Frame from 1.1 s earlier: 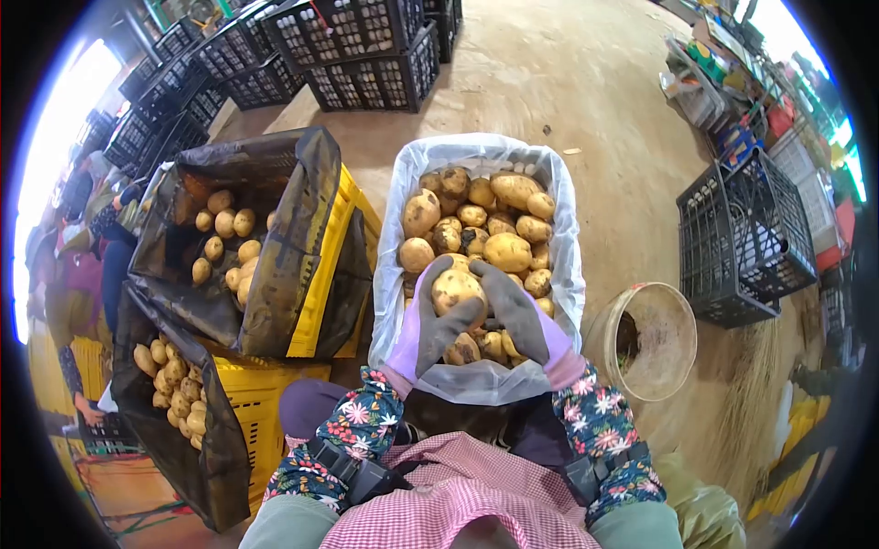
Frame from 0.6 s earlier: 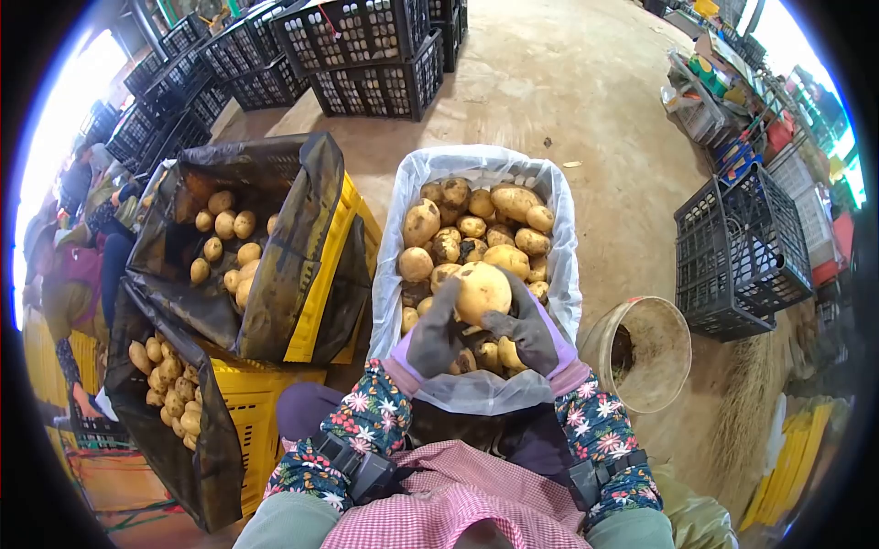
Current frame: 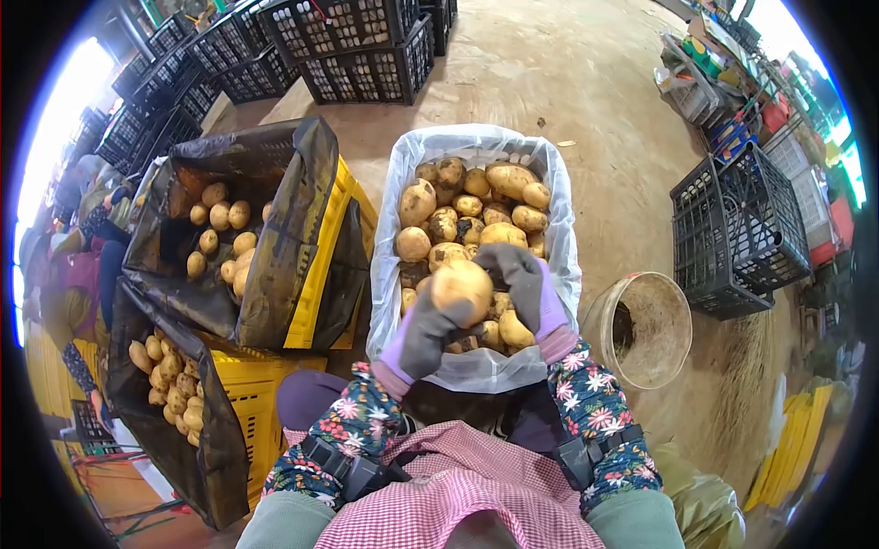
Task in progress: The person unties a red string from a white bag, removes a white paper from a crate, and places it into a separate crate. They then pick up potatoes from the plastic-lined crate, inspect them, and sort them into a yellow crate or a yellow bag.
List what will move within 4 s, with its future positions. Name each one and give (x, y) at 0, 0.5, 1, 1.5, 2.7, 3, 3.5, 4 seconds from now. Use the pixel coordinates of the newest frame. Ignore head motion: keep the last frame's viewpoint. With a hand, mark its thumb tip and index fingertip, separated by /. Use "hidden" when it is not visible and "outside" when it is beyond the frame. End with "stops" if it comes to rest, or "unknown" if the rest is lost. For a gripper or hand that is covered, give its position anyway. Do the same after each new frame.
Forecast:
large round yellow potato: (461, 288) (228, 251) (209, 251) stops
smooth golden potato: hidden hidden hidden (457, 278) (455, 295) (400, 279) (258, 205) (258, 205)
pale oval potato: (515, 329) (515, 329) (515, 329) (515, 329) (515, 329) (515, 329) (512, 311) (468, 307)
left hand: (464, 300)/(463, 271) (279, 237)/(295, 223) (376, 263)/(395, 258) (420, 276)/(433, 269) (449, 302)/(459, 277) (362, 259)/(399, 257) (367, 274)/(398, 273) (482, 342)/(439, 265)
right hand: (501, 250)/(486, 249) (508, 280)/(500, 267) (503, 274)/(496, 264) (520, 272)/(520, 262) (467, 292)/(473, 251) (518, 262)/(511, 266) (509, 314)/(514, 298) (493, 283)/(469, 275)

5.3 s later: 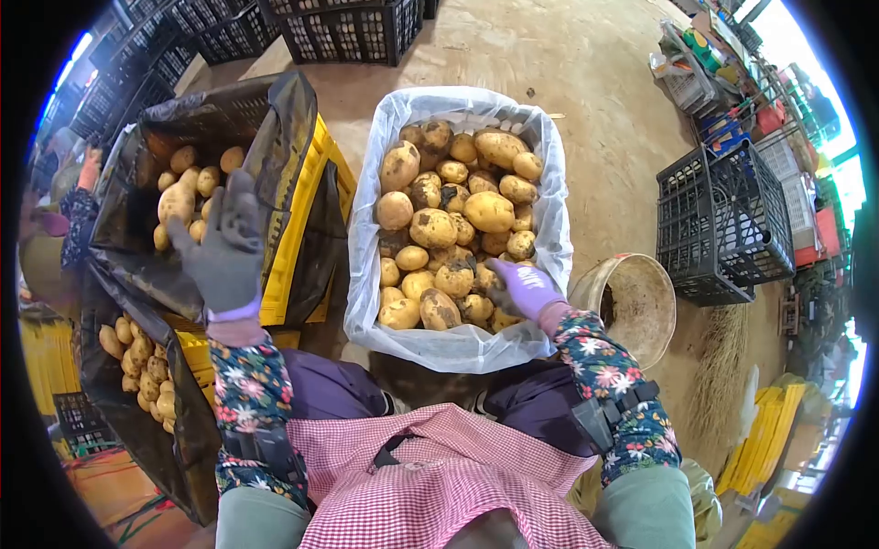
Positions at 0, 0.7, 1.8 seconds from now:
large yellow potato with dirt specks: hidden (451, 263) (462, 286)
left hand: (177, 217)/(223, 179) (443, 279)/(431, 240) (429, 251)/(471, 249)
right hand: (491, 291)/(490, 264) (485, 226)/(468, 247) (485, 241)/(472, 250)

